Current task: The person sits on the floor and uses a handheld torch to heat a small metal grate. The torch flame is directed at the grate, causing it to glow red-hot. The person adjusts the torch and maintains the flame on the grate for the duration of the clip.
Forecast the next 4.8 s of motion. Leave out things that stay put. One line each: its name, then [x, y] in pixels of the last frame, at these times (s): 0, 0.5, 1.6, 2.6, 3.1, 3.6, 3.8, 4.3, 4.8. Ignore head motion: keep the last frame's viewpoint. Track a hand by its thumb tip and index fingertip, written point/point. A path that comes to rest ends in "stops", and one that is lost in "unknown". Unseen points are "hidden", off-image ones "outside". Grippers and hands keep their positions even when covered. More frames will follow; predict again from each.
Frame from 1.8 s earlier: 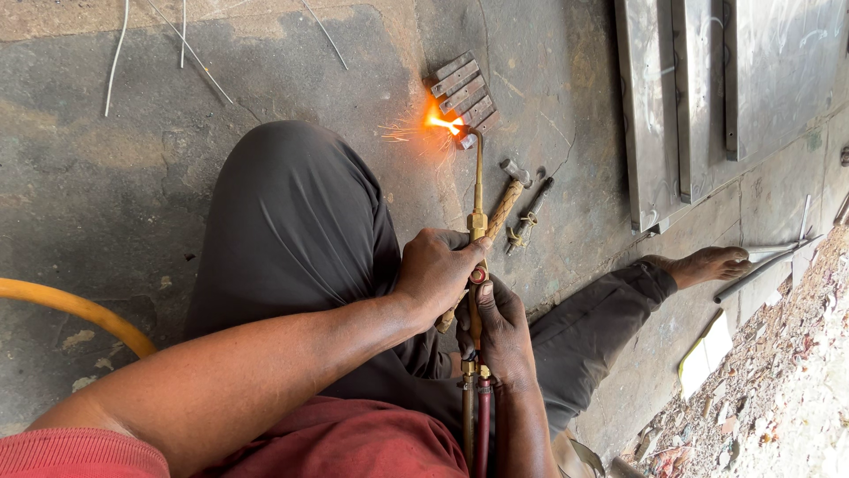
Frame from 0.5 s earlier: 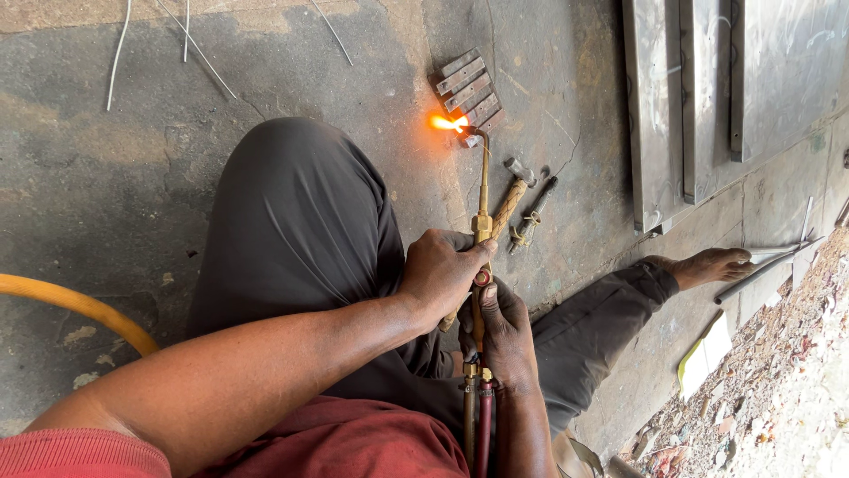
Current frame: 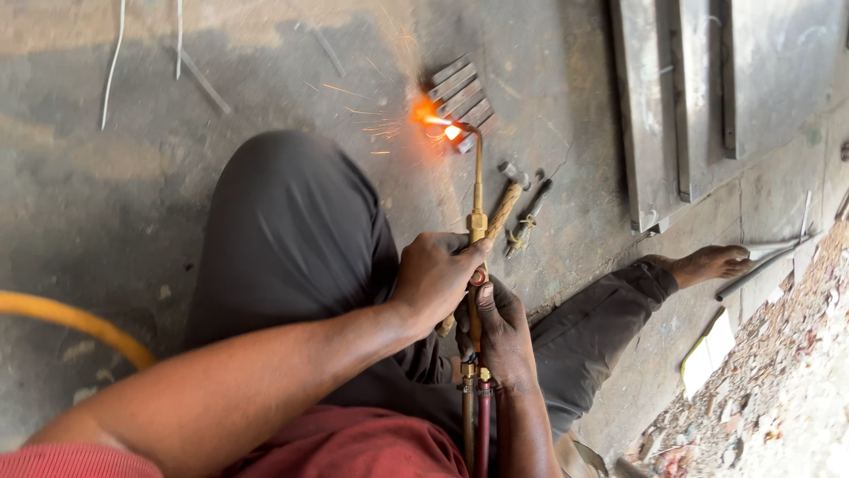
brass gas torch: [478, 227] [480, 209] [462, 232] stops
left hand: [486, 246]/[480, 272] [458, 226]/[464, 227] [454, 265]/[463, 252] [455, 264]/[461, 254] [462, 264]/[469, 258] [463, 261]/[469, 253] stops
right hand: [485, 281]/[458, 286] [465, 278]/[494, 236] [449, 298]/[465, 251] [445, 293]/[454, 254] [447, 291]/[455, 252] stops

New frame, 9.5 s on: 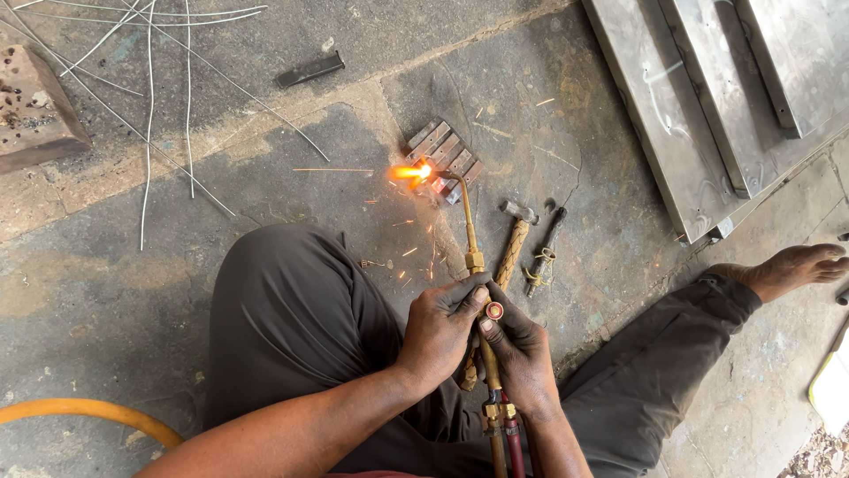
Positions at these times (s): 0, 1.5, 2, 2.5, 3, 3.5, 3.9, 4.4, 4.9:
brass gas torch: [475, 263] [476, 261] [475, 259] [478, 262] [478, 259] [479, 258] [495, 257] [482, 263] [487, 266]
left hand: [485, 291]/[491, 281] [486, 290]/[492, 281] [486, 290]/[491, 276] [486, 291]/[492, 279] [487, 291]/[492, 275] [489, 288]/[493, 271] [496, 287]/[505, 276] [473, 273]/[486, 272] [479, 280]/[494, 282]
right hand: [482, 319]/[486, 286] [482, 319]/[485, 285] [483, 317]/[488, 282] [485, 319]/[489, 286] [485, 317]/[488, 283] [487, 315]/[492, 279] [519, 315]/[513, 279] [502, 319]/[501, 286] [510, 319]/[509, 289]

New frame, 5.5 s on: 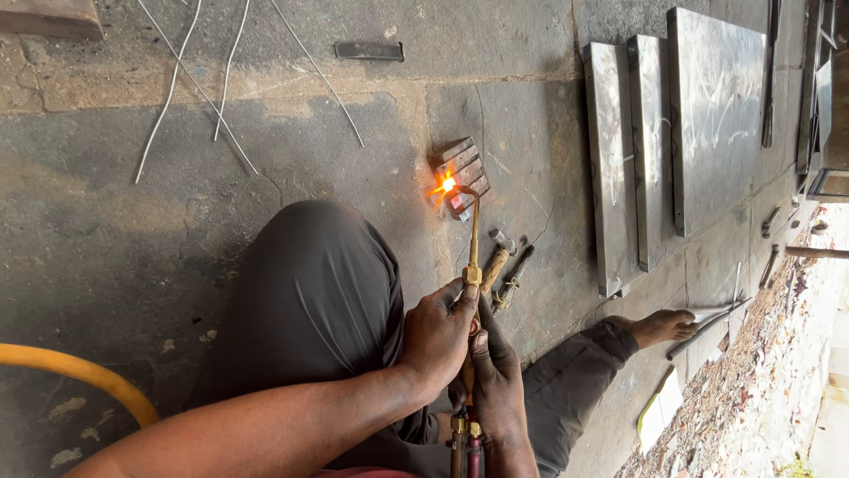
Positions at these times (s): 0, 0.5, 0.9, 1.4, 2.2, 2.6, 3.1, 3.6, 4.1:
left hand: [473, 290]/[474, 294] [473, 289]/[474, 299] [473, 290]/[474, 298] [471, 289]/[474, 301] [472, 289]/[472, 289] [472, 289]/[473, 292] [471, 292]/[474, 293] [475, 290]/[479, 300] [463, 287]/[465, 325]

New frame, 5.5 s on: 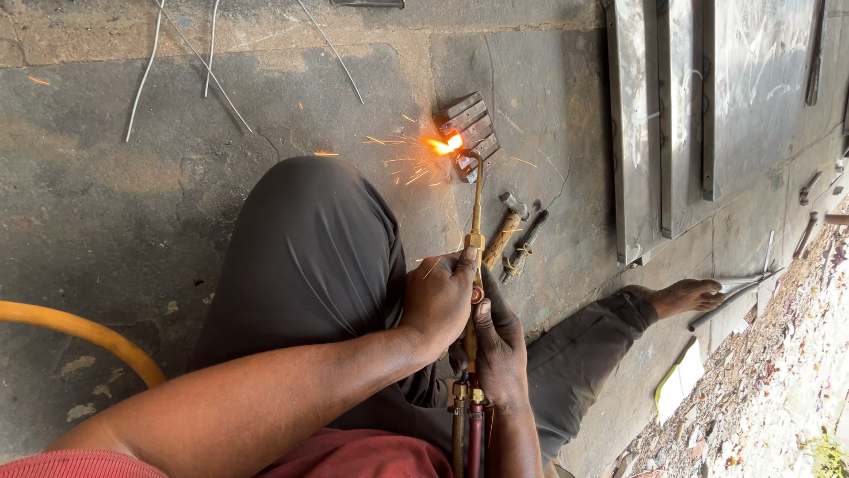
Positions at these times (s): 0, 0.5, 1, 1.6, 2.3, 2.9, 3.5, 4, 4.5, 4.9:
brass gas torch: [475, 244] [474, 244] [474, 243] [473, 242] [473, 241] [469, 234] [475, 230] [464, 227] [450, 224] [448, 224]
left hand: [475, 252]/[478, 290] [476, 253]/[478, 293] [475, 250]/[478, 289] [473, 254]/[479, 284] [472, 252]/[479, 284] [465, 244]/[474, 278] [474, 247]/[480, 261] [450, 252]/[451, 242] [425, 250]/[423, 252] [432, 252]/[425, 251]
right hand: [484, 300]/[478, 268] [484, 300]/[478, 269] [484, 300]/[478, 268] [483, 298]/[478, 267] [484, 298]/[479, 267] [476, 289]/[476, 255] [478, 282]/[478, 252] [448, 284]/[465, 246] [441, 280]/[449, 248] [438, 280]/[436, 257]

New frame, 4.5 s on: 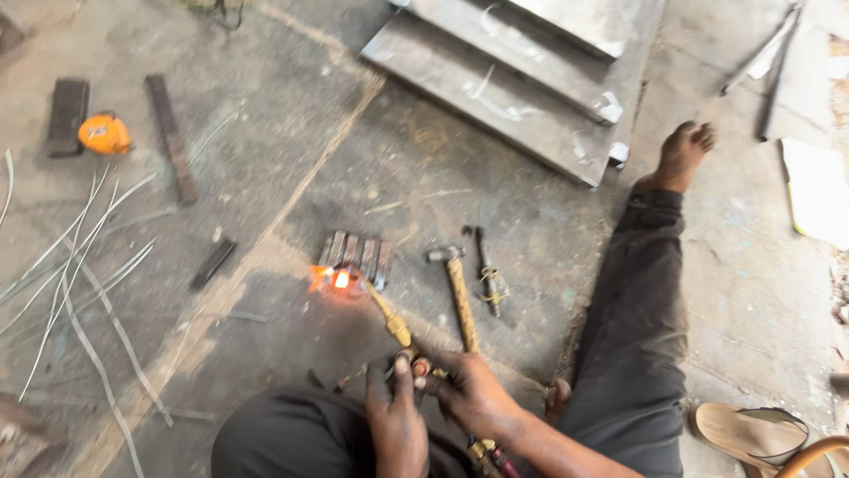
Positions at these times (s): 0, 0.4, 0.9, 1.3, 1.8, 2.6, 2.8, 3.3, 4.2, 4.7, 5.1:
brass gas torch: [398, 329] [400, 329] [412, 339] [413, 338] [414, 338] [413, 340] [416, 339] [416, 340] [414, 329] [420, 321] [421, 315]
left hand: [401, 362]/[407, 359] [405, 359]/[409, 357] [421, 368]/[426, 367] [419, 372]/[425, 366] [420, 371]/[426, 365] [418, 371]/[426, 366] [420, 371]/[427, 366] [421, 371]/[430, 366] [428, 356]/[428, 352] [433, 344]/[435, 342] [434, 340]/[434, 338]
right hand: [414, 380]/[410, 347] [419, 378]/[415, 357] [432, 388]/[425, 346] [432, 389]/[425, 348] [433, 390]/[425, 348] [434, 388]/[425, 347] [434, 388]/[426, 345] [435, 390]/[427, 348] [436, 375]/[429, 334] [446, 362]/[439, 326] [454, 353]/[446, 319]

